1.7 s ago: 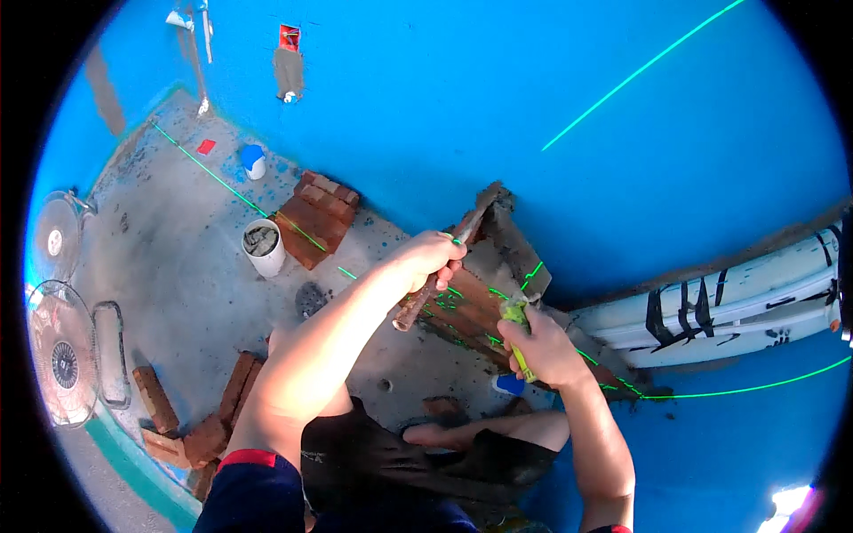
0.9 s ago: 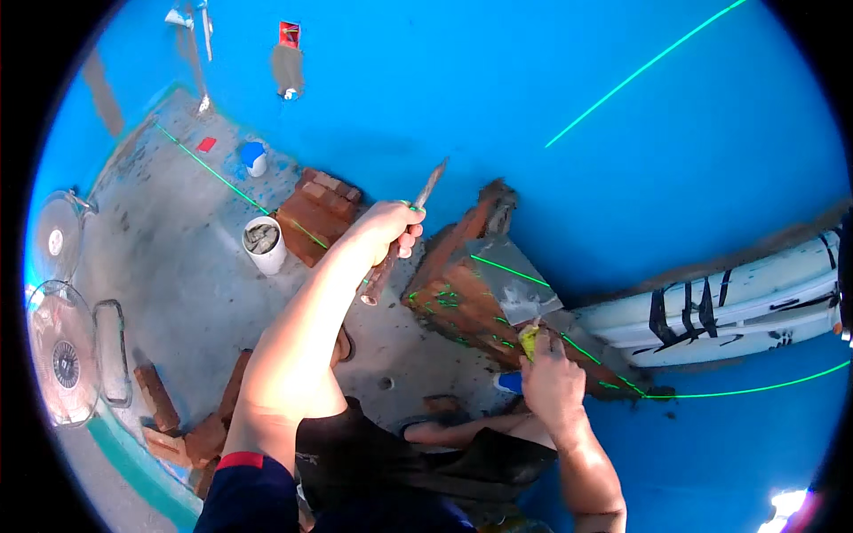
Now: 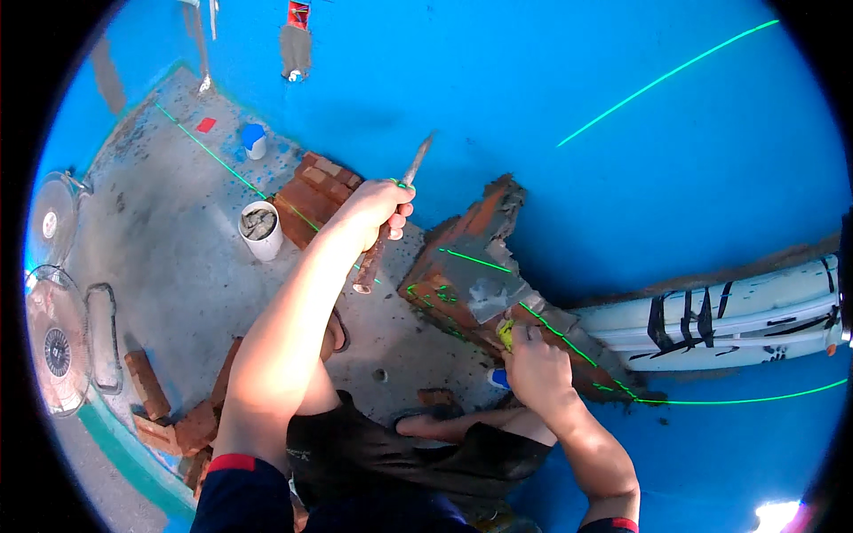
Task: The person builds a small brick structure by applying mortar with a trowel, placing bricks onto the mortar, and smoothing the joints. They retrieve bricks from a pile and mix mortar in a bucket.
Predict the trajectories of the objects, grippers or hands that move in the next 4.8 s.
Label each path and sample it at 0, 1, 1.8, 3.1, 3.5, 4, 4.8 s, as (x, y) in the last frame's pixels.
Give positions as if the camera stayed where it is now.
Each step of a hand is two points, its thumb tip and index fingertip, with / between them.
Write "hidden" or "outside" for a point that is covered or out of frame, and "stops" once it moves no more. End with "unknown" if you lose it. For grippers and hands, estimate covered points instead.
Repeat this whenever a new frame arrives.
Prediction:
narrow steel brick trowel: (404, 187) (388, 184) (426, 199) (423, 199) (395, 191) (350, 187) (352, 149)
plastering trowel with yellow-green handle: (493, 300) (524, 296) (558, 304) (618, 368) (580, 465) (581, 505) outside
left hand: (415, 191)/(412, 196) (393, 185)/(395, 189) (424, 210)/(427, 209) (418, 206)/(420, 206) (395, 197)/(393, 196) (355, 177)/(359, 185) (366, 139)/(367, 148)
right hand: (515, 357)/(523, 326) (524, 340)/(523, 333) (564, 331)/(559, 335) (599, 409)/(615, 393) (554, 485)/(554, 467) (559, 528)/(562, 505) outside

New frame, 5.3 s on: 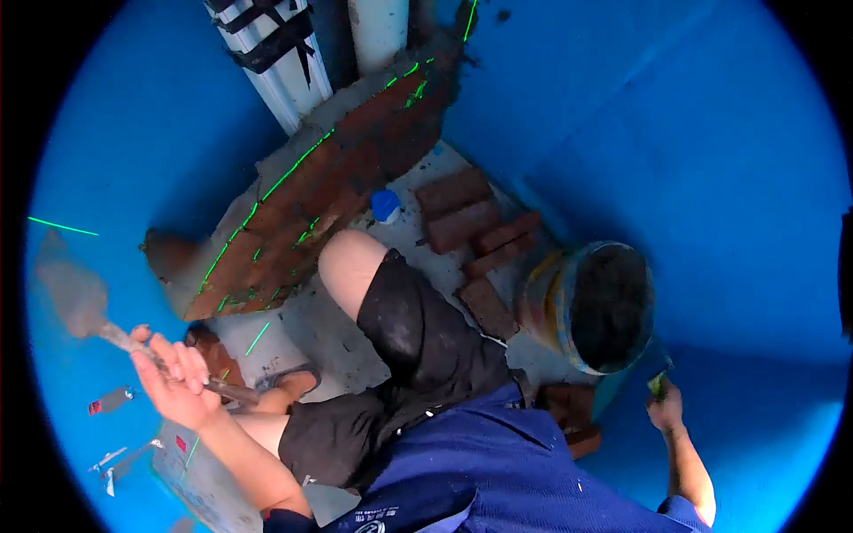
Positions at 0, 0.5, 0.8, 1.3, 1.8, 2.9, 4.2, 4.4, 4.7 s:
narrow steel brick trowel: (117, 336) (137, 379) (140, 416) (140, 397) (150, 391) (466, 209) (620, 374) (622, 369) (613, 329)
plastering trowel with yellow-green handle: (660, 376) (492, 240) (457, 239) (456, 227) (460, 228) (648, 361) hidden hidden hidden
red brick: (462, 225) (462, 225) (462, 225) (462, 225) (462, 225) (462, 225) (462, 225) (472, 224) (471, 189)
left hand: (132, 362)/(139, 328) (157, 397)/(162, 371) (168, 437)/(167, 408) (165, 424)/(169, 394) (173, 418)/(177, 387) (430, 260)/(473, 251) (447, 254)/(431, 236) (456, 253)/(448, 239) (451, 223)/(440, 202)
right hand: (653, 395)/(658, 376) (476, 238)/(472, 242) (450, 228)/(445, 227) (440, 223)/(430, 227) (441, 233)/(436, 239) (634, 377)/(644, 360) (619, 401)/(621, 397) (621, 393)/(626, 385) (623, 346)/(625, 347)

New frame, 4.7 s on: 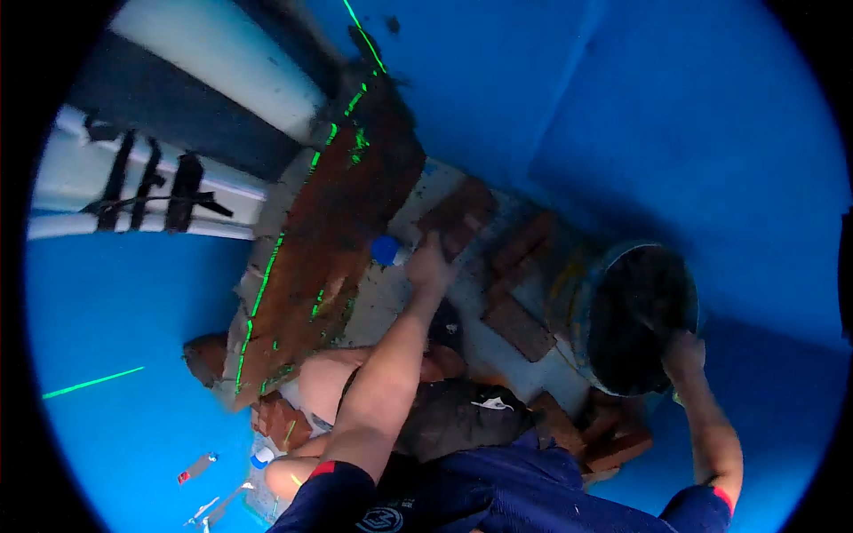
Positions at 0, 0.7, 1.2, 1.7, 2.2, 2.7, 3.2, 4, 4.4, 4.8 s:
narrow steel brick trowel: (657, 328) (628, 303) (668, 326) (631, 322) (540, 310) (549, 293) (498, 306) (469, 318) (499, 301) (431, 297)
red brick: (456, 224) (475, 304) (477, 306) (453, 362) (421, 382) (386, 318) (393, 309) (359, 319) (352, 308) (350, 314)
left hand: (452, 260)/(435, 240) (464, 315)/(446, 264) (455, 318)/(445, 272) (429, 359)/(443, 310) (412, 374)/(424, 297) (411, 329)/(393, 281) (416, 314)/(394, 276) (397, 321)/(368, 288) (385, 318)/(356, 283) (394, 317)/(363, 285)
right hand: (669, 347)/(672, 347) (657, 332)/(658, 330) (696, 362)/(688, 381) (661, 378)/(662, 358) (622, 368)/(623, 353) (573, 389)/(574, 367) (557, 360)/(550, 339) (526, 401)/(531, 374) (549, 396)/(549, 373) (463, 381)/(466, 359)

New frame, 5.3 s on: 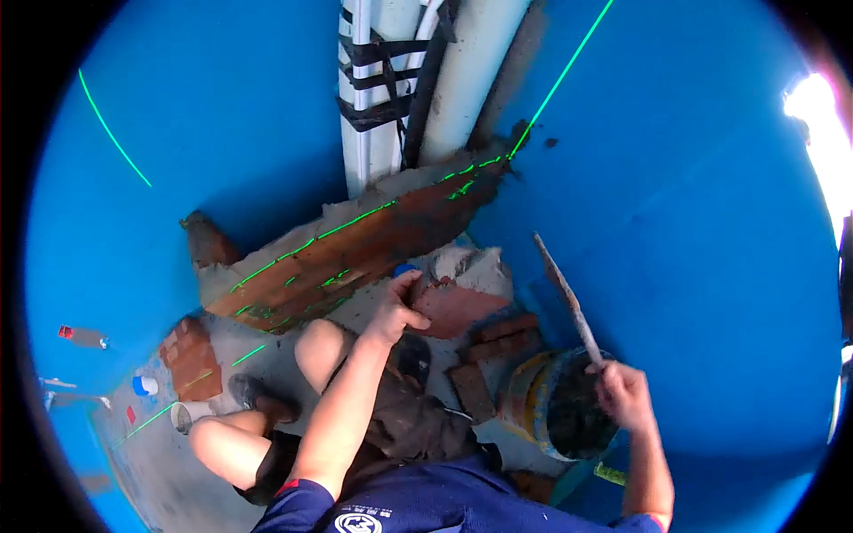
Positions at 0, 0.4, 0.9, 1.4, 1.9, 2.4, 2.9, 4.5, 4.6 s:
narrow steel brick trowel: (576, 313) (528, 324) (567, 327) (529, 342) (526, 364) (527, 370) (540, 384) (529, 349) (530, 349)
red brick: (460, 294) (472, 327) (456, 310) (443, 304) (468, 162) (461, 140) (473, 145) stops
left hand: (426, 322)/(430, 278) (435, 352)/(457, 304) (422, 335)/(433, 291) (413, 333)/(426, 287) (461, 179)/(455, 136) (466, 136)/(459, 117) (477, 140)/(463, 124) (487, 141)/(469, 125) (487, 141)/(468, 123)
right hand: (608, 369)/(588, 377) (594, 377)/(583, 374) (566, 395)/(563, 399) (557, 409)/(551, 401) (520, 442)/(520, 433) (519, 450)/(522, 438) (540, 429)/(527, 431) (525, 406)/(522, 403) (524, 406)/(522, 402)

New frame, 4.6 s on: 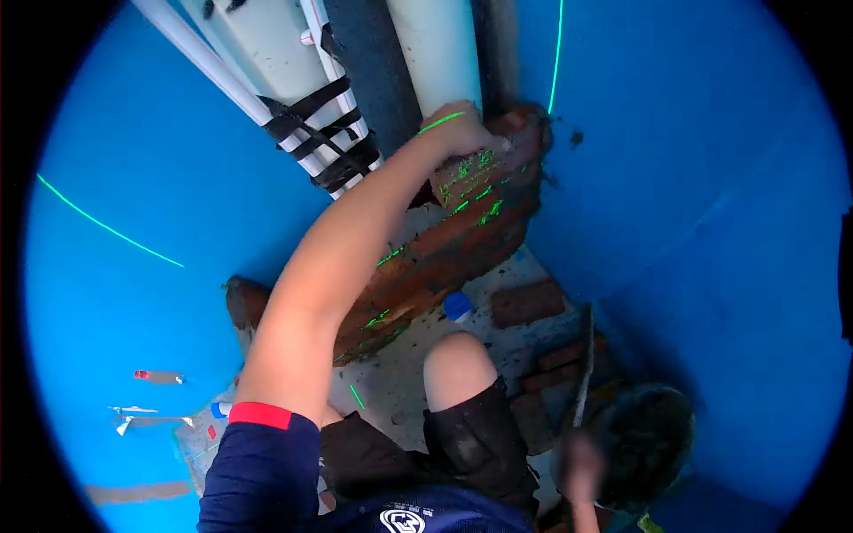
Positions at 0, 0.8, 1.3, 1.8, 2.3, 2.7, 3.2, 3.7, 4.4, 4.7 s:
narrow steel brick trowel: (584, 386) (624, 172) (573, 143) (542, 159) (532, 177) (573, 200) (547, 248) (520, 215) (516, 189) (516, 178)
left hand: (495, 152)/(471, 134) (458, 173)/(459, 133) (458, 174)/(465, 137) (458, 174)/(467, 137) (459, 173)/(466, 136) (457, 174)/(464, 138) (451, 169)/(452, 138) (352, 373)/(346, 366) (373, 377)/(368, 363) (371, 377)/(367, 362)
right hand: (568, 452)/(568, 446) (659, 276)/(647, 243) (615, 182)/(603, 157) (597, 211)/(585, 180) (587, 232)/(575, 199) (597, 273)/(596, 239) (542, 296)/(530, 301) (509, 222)/(498, 231) (508, 185)/(494, 194) (501, 177)/(488, 190)

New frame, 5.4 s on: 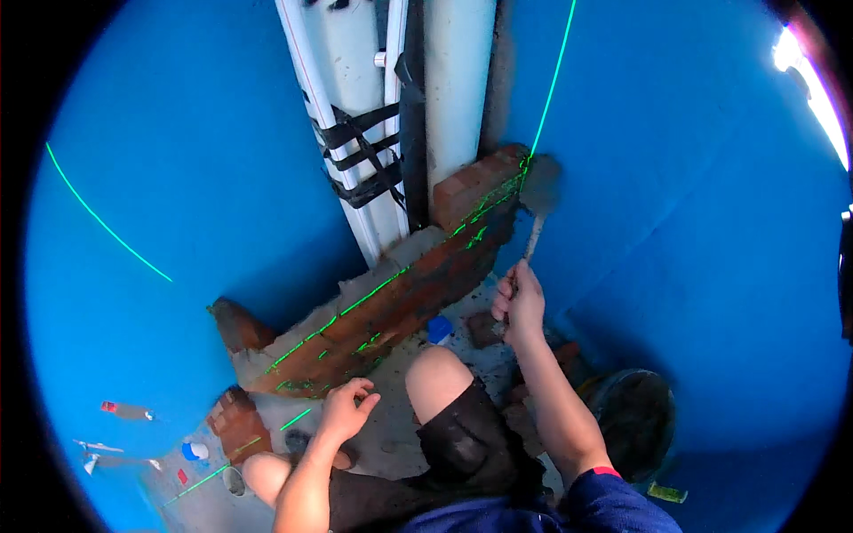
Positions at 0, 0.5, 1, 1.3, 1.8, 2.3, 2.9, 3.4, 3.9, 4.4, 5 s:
narrow steel brick trowel: (536, 229) (539, 229) (519, 224) (521, 234) (534, 232) (554, 203) (511, 241) (530, 227) (517, 265) (481, 278) (534, 250)
left hand: (377, 398)/(369, 385) (369, 359)/(363, 347) (445, 213)/(443, 183) (445, 215)/(445, 183) (443, 212)/(444, 182) (448, 210)/(446, 182) (449, 209)/(449, 183) (444, 210)/(445, 184) (451, 203)/(448, 177) (444, 202)/(443, 179) (444, 249)/(444, 221)
right hand: (524, 261)/(512, 274) (535, 273)/(535, 277) (516, 262)/(521, 260) (520, 271)/(524, 269) (540, 272)/(545, 268) (562, 250)/(559, 254) (517, 285)/(500, 295) (530, 265)/(533, 263) (511, 306)/(514, 307) (484, 328)/(491, 329) (537, 282)/(535, 296)

